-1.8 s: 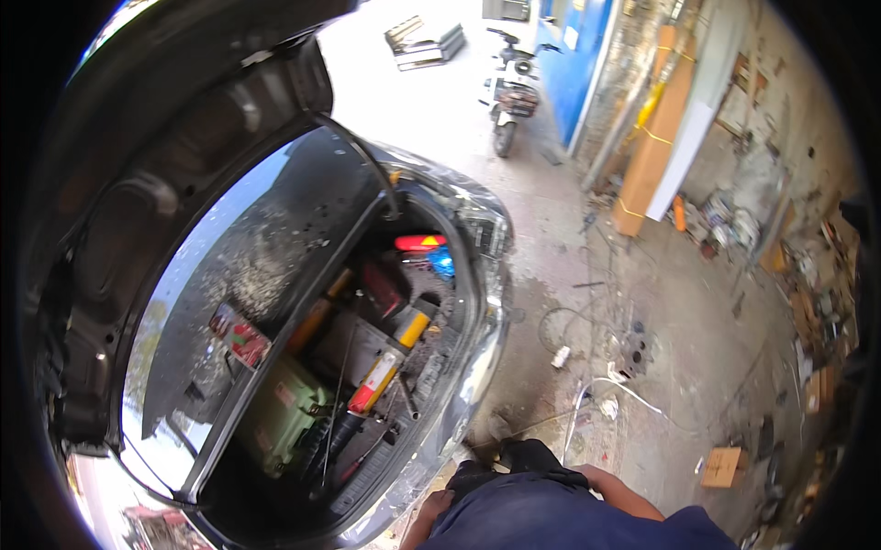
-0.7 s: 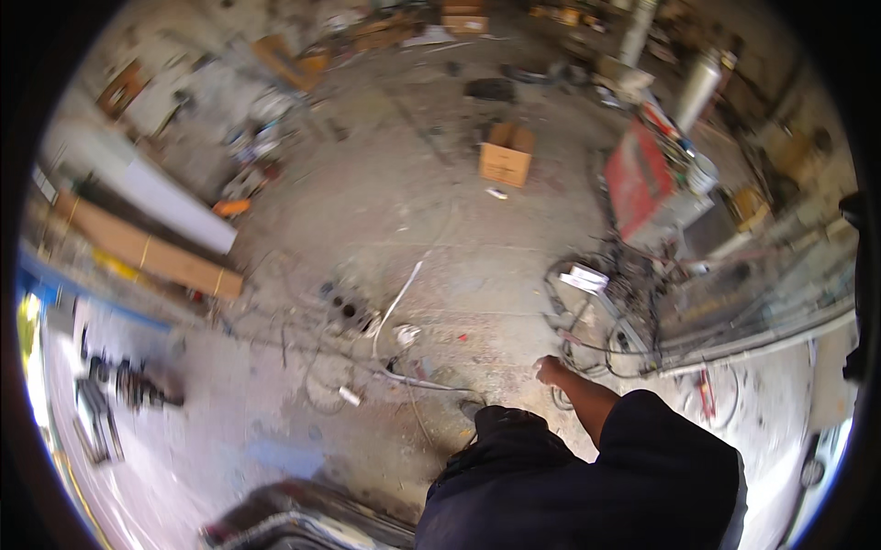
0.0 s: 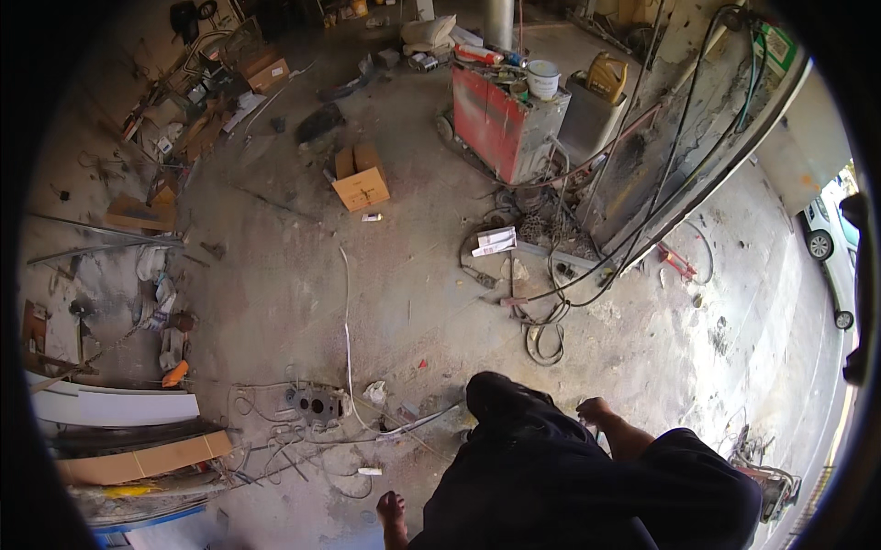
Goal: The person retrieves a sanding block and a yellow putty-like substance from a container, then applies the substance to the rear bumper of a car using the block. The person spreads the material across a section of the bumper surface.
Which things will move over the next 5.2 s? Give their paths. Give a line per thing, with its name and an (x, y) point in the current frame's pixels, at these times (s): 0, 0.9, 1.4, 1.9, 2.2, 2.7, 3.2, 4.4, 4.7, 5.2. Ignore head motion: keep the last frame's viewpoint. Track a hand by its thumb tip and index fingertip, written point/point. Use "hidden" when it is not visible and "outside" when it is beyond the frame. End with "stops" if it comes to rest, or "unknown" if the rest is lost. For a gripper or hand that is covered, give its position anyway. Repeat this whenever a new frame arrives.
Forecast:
yellowish putty spreader plate: hidden hidden (496, 83) (506, 95) (495, 59) (483, 43) (459, 46) (440, 58) (431, 70) (431, 71)
grey metal putty spreader plate: hidden hidden hidden hidden hidden (481, 71) (466, 75) (449, 88) (444, 87) (434, 88)
left hand: (390, 490)/(396, 492) (367, 322)/(362, 327) (316, 216)/(317, 226) (347, 129)/(346, 136) (428, 64)/(429, 69) (481, 65)/(498, 77) (464, 64)/(489, 89) (455, 79)/(470, 103) (463, 77)/(460, 101) (435, 88)/(444, 103)
right hand: (574, 412)/(570, 412) (508, 172)/(505, 177) (496, 123)/(493, 127) (504, 111)/(506, 117) (491, 82)/(492, 86) (466, 71)/(470, 75) (442, 75)/(457, 78) (431, 87)/(442, 89) (432, 102)/(439, 107) (437, 100)/(448, 110)

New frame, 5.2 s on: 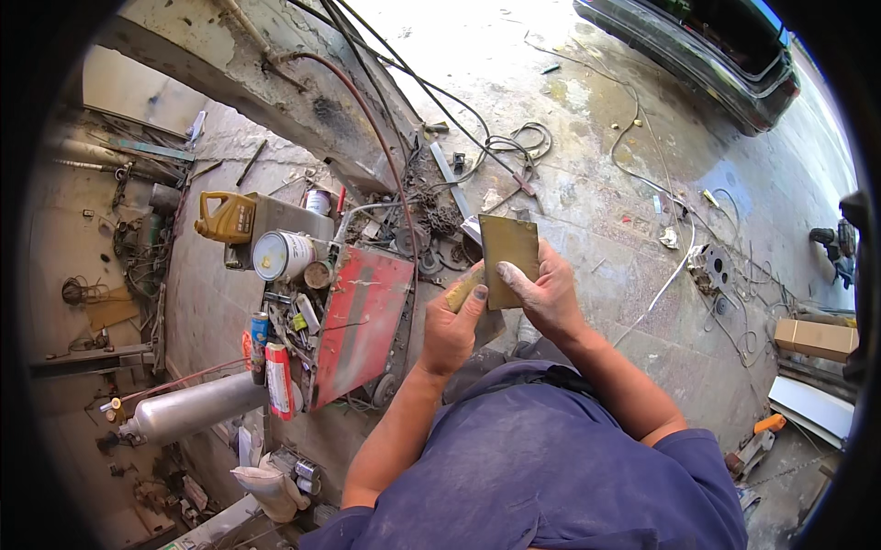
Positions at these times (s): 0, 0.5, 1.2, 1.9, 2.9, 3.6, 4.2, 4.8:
yellowish putty spreader plate: (509, 258) (478, 289) (496, 297) (492, 306) (527, 280) (508, 271) (486, 283) (514, 263)
grey metal putty spreader plate: (472, 298) (458, 317) (469, 320) hidden (481, 300) (473, 312) (465, 315) (479, 305)
left hand: (482, 284)/(490, 262) (482, 306)/(493, 303) (518, 327)/(510, 293) (514, 359)/(486, 279) (483, 302)/(493, 289) (521, 332)/(502, 284) (516, 331)/(505, 289) (527, 330)/(508, 275)
right hand: (503, 266)/(503, 241) (478, 307)/(483, 283) (498, 303)/(495, 275) (498, 303)/(486, 273) (520, 280)/(514, 254) (504, 274)/(498, 251) (490, 293)/(481, 269) (508, 274)/(499, 246)

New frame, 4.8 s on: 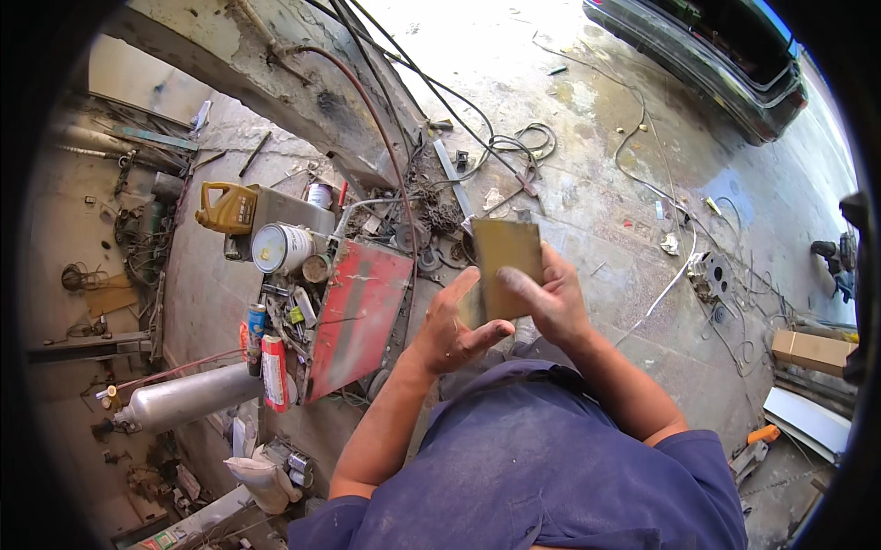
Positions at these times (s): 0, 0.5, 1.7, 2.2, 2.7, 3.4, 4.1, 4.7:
yellowish putty spreader plate: (507, 265) (478, 291) (504, 278) (495, 278) (567, 232) (589, 248) (479, 322) (517, 237)
grey metal putty spreader plate: (472, 305) hidden (459, 269) (494, 270) (523, 271) (507, 290) (495, 305) hidden
left hand: (519, 332)/(503, 276) (516, 354)/(512, 292) (471, 268)/(472, 226) (466, 260)/(496, 228) (531, 273)/(537, 279) (563, 255)/(568, 219) (500, 315)/(510, 310) (521, 270)/(543, 231)
right hand: (502, 276)/(495, 246) (483, 307)/(471, 283) (501, 285)/(491, 264) (498, 284)/(490, 263) (562, 237)/(554, 221) (580, 250)/(578, 230) (477, 337)/(479, 329) (504, 258)/(498, 249)

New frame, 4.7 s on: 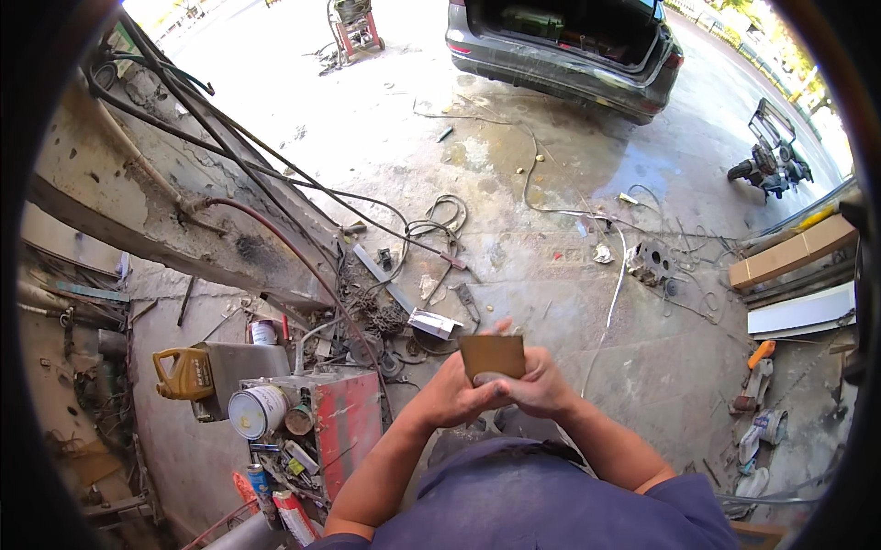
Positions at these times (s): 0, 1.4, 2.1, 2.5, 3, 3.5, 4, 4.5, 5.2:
yellowish putty spreader plate: (491, 357) (660, 286) (665, 273) (602, 295) (585, 296) (589, 329) (591, 320) stops
grey metal putty spreader plate: hidden (473, 330) (474, 311) (618, 313) (638, 282) (618, 308) (619, 304) (622, 314) (620, 302)
left hand: (511, 393)/(509, 340) (474, 343)/(465, 327) (475, 318)/(450, 289) (593, 313)/(592, 308) (586, 310)/(585, 301) (597, 307)/(597, 310) (611, 317)/(607, 309) (615, 318)/(614, 314) (631, 316)/(611, 308)
right hand: (488, 381)/(479, 374) (658, 286)/(655, 281) (674, 267)/(664, 269) (613, 283)/(593, 283) (635, 275)/(640, 247) (614, 299)/(607, 287) (612, 295)/(604, 294) (617, 308)/(609, 306) (616, 306)/(607, 303)

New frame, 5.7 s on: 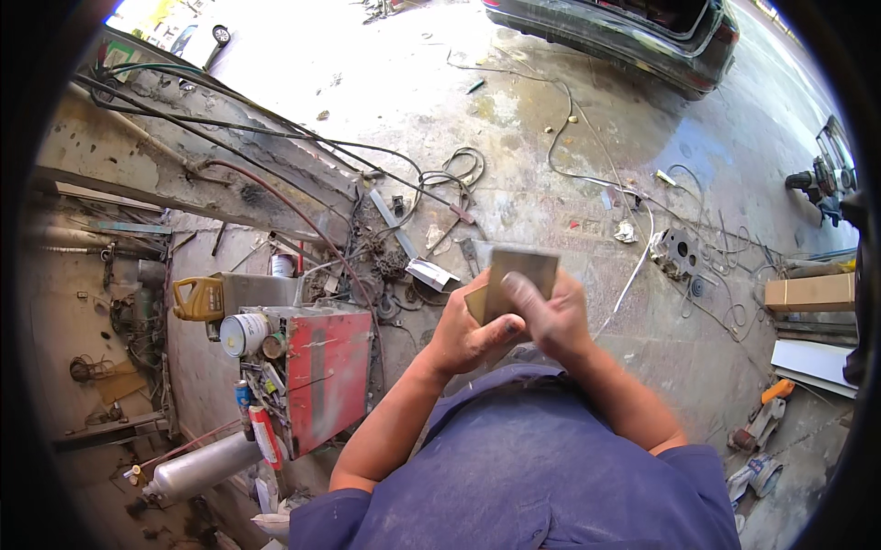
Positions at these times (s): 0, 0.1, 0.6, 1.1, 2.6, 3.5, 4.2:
yellowish putty spreader plate: (476, 304) (482, 307) (470, 314) hidden (466, 288) (461, 300) (458, 308)
grey metal putty spreader plate: (520, 285) (527, 281) (509, 294) (491, 316) (516, 291) (505, 277) (494, 282)
left hand: (524, 323)/(518, 279) (530, 327)/(517, 277) (515, 320)/(513, 285) (513, 325)/(526, 285) (400, 258)/(491, 231) (396, 274)/(494, 254) (401, 288)/(491, 258)
right hand: (508, 283)/(500, 273) (516, 269)/(508, 261) (494, 300)/(489, 290) (487, 327)/(479, 315) (505, 280)/(504, 266) (490, 265)/(491, 258) (483, 270)/(484, 268)

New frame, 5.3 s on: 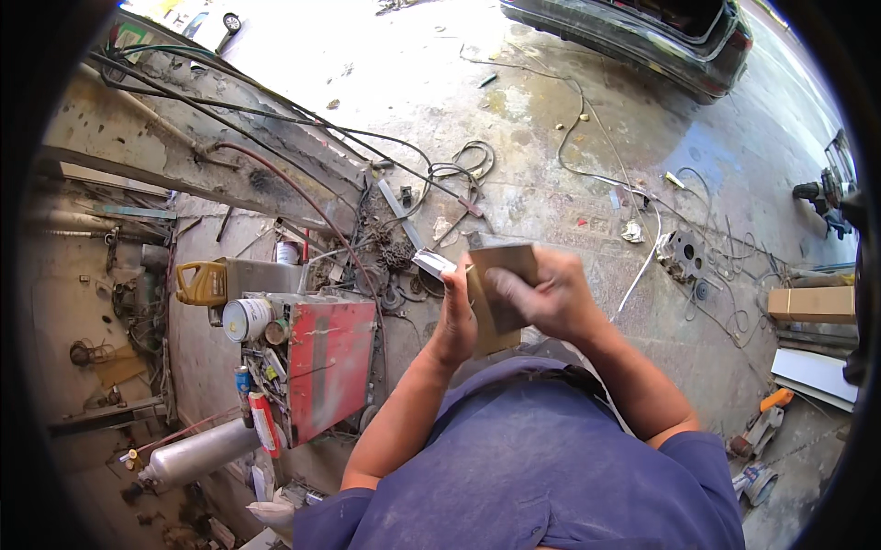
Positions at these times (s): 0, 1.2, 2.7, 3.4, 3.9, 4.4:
yellowish putty spreader plate: (486, 327) (495, 266) (472, 267) (487, 248) (472, 293) (474, 279)
grey metal putty spreader plate: (505, 285) (496, 309) (528, 261) (494, 298) (512, 269) (519, 266)
left hand: (438, 271)/(505, 250) (487, 303)/(501, 241) (395, 260)/(498, 220) (403, 251)/(508, 218) (415, 256)/(508, 230) (483, 275)/(502, 257)
right hand: (492, 281)/(489, 263) (488, 309)/(487, 301) (502, 265)/(501, 264) (489, 278)/(490, 285) (487, 272)/(483, 267) (507, 251)/(501, 252)

